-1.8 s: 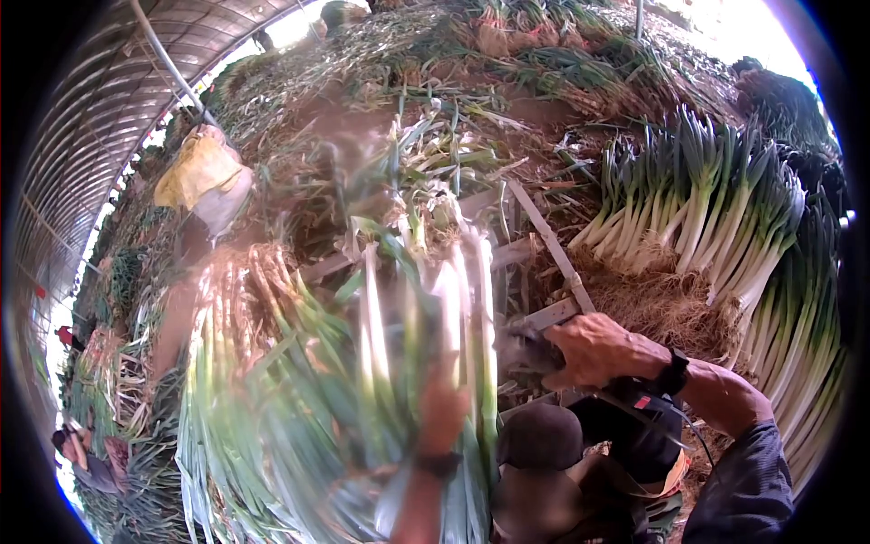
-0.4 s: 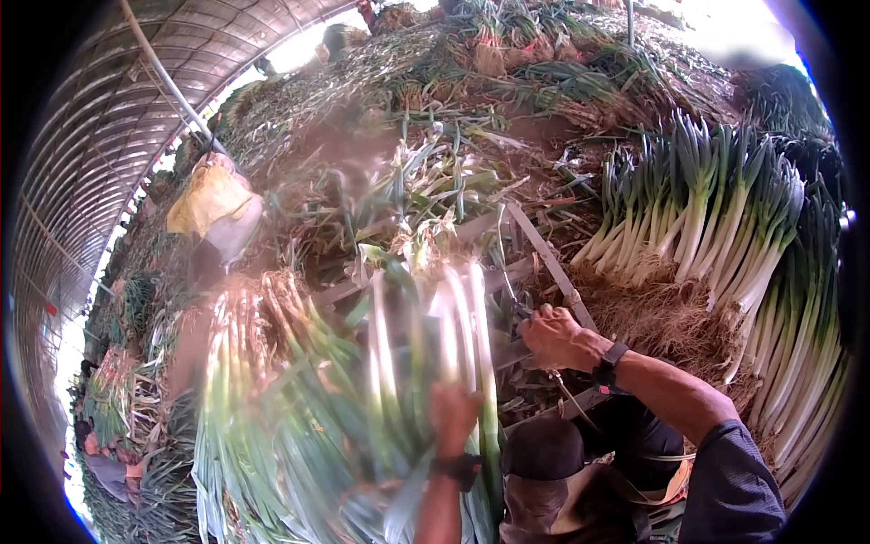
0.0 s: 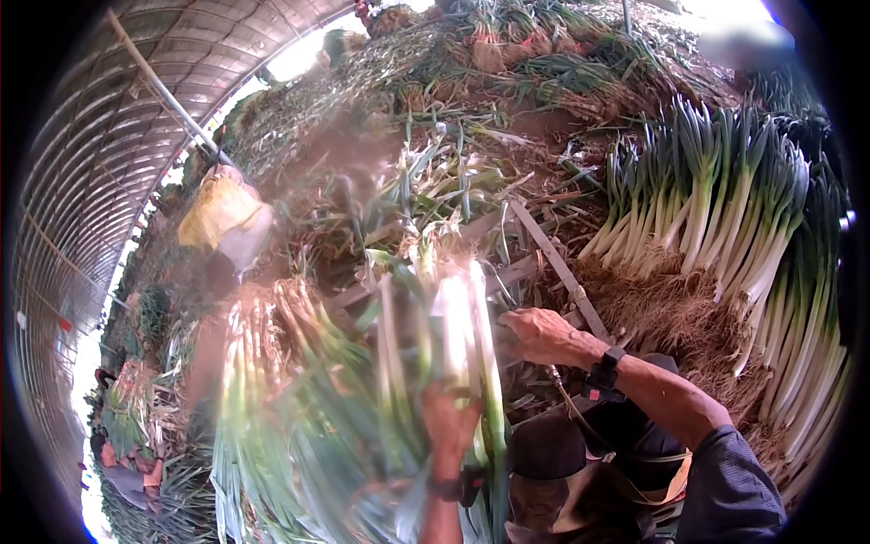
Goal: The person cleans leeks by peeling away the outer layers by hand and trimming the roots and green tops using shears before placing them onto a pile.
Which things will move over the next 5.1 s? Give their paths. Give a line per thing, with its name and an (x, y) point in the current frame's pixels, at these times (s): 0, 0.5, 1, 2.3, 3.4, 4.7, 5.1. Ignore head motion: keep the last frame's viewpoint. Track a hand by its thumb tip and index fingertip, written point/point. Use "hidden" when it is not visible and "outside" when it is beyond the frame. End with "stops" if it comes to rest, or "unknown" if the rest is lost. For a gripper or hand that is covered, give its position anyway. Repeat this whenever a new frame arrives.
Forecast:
dark hand tool with hose: (513, 305) hidden hidden hidden hidden (535, 312) (535, 312)
single long leek: (458, 367) (464, 377) (457, 409) hidden hidden hidden hidden
bunch of white-stemmed leeks: (489, 381) (489, 381) (489, 381) (489, 381) (489, 381) (475, 361) (475, 364)
left hand: (478, 398)/(465, 389) (499, 413)/(496, 423) (460, 482)/(462, 463) unknown
right hand: (499, 348)/(511, 333) (488, 325)/(489, 287) (458, 252)/(459, 257) (513, 363)/(511, 350) (501, 365)/(514, 359) (475, 362)/(463, 367) (468, 358)/(467, 367)

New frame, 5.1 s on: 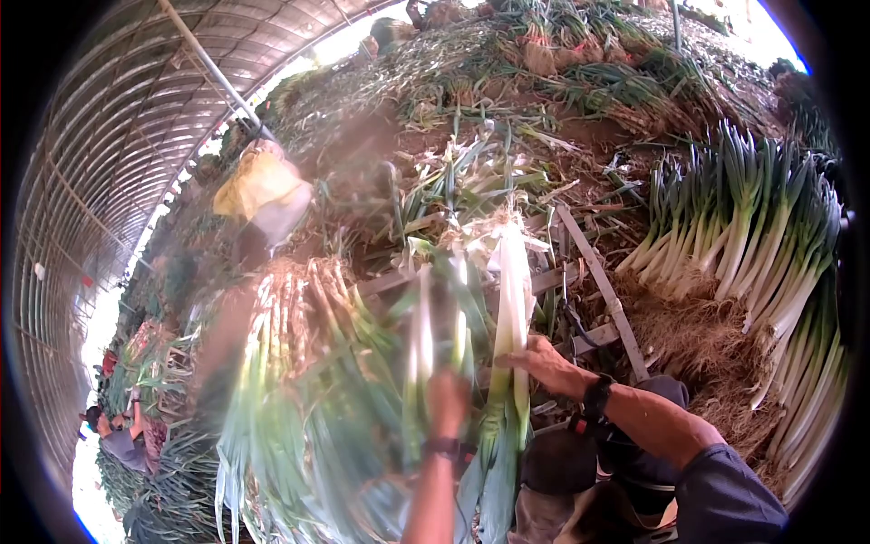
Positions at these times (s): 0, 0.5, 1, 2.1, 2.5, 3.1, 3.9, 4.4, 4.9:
bunch of white-stemmed leeks: (510, 364) (513, 361) (512, 361) (511, 365) (512, 365) (505, 366) (496, 379) (471, 389) (451, 411)
clump of outer leek skins and leaves: hidden hidden hidden hidden hidden hidden (533, 278) (506, 273) (495, 292)
left hand: (469, 377)/(458, 373) (461, 365)/(453, 361) (460, 360)/(454, 359) (434, 371)/(409, 352) (436, 377)/(412, 356) (476, 360)/(475, 343) (511, 401)/(502, 380) (496, 404)/(484, 378) (477, 430)/(463, 426)
right hand: (505, 358)/(501, 366) (518, 367)/(499, 359) (515, 363)/(492, 353) (505, 358)/(494, 356) (501, 360)/(494, 358) (500, 362)/(487, 354) (517, 341)/(510, 335) (506, 361)/(497, 345) (484, 322)/(492, 265)

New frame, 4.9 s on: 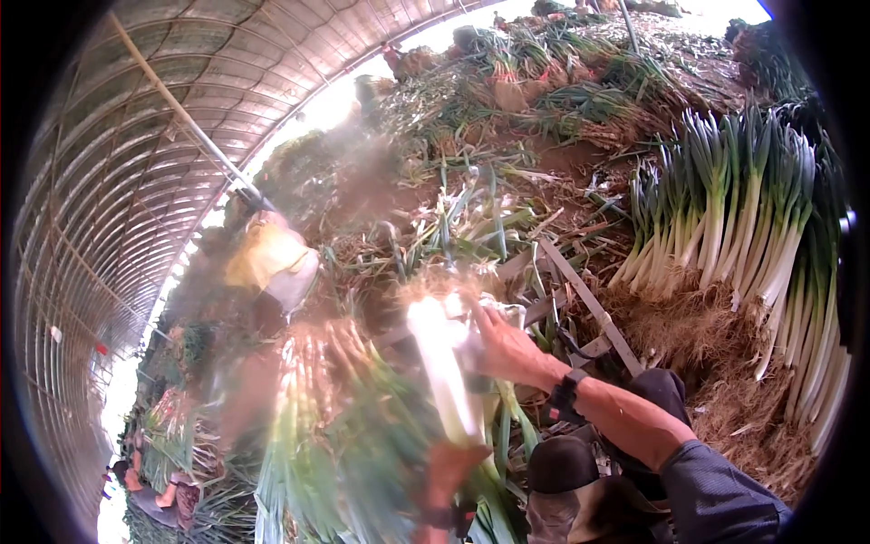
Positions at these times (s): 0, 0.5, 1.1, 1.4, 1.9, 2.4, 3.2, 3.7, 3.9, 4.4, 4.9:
bunch of white-stemmed leeks: (465, 435) (466, 464) (457, 502) (411, 514) (435, 503) (424, 535) (398, 531) outside outside (364, 535) outside
clump of outer leek skins and leaves: (483, 326) (492, 329) (542, 268) (533, 315) (490, 427) (515, 266) (464, 453) (392, 237) (458, 328) (460, 320) (460, 320)
left hand: (487, 446)/(475, 445) (491, 488)/(472, 472) (473, 528)/(471, 529) (428, 532)/(425, 518) (461, 525)/(448, 505) outside outside/(419, 536) outside outside/(391, 540) (384, 543)/(360, 515) outside/(288, 509)
right hand: (476, 352)/(476, 305) (484, 291)/(481, 284) (539, 203)/(543, 205) (524, 271)/(516, 271) (461, 386)/(449, 372) (534, 193)/(529, 195) (440, 430)/(409, 413) (442, 221)/(436, 217) (450, 223)/(436, 217) (459, 515)/(421, 485) outside

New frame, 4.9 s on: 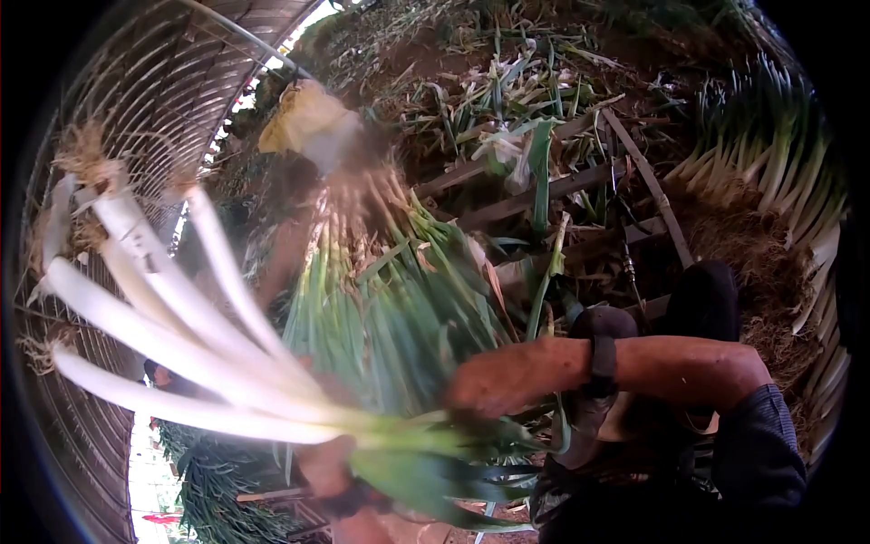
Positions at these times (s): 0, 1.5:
bunch of white-stemmed leeks: (324, 419) (183, 405)
left hand: (339, 432)/(302, 356) (157, 404)/(156, 376)
right hand: (477, 426)/(468, 414) (569, 256)/(561, 254)

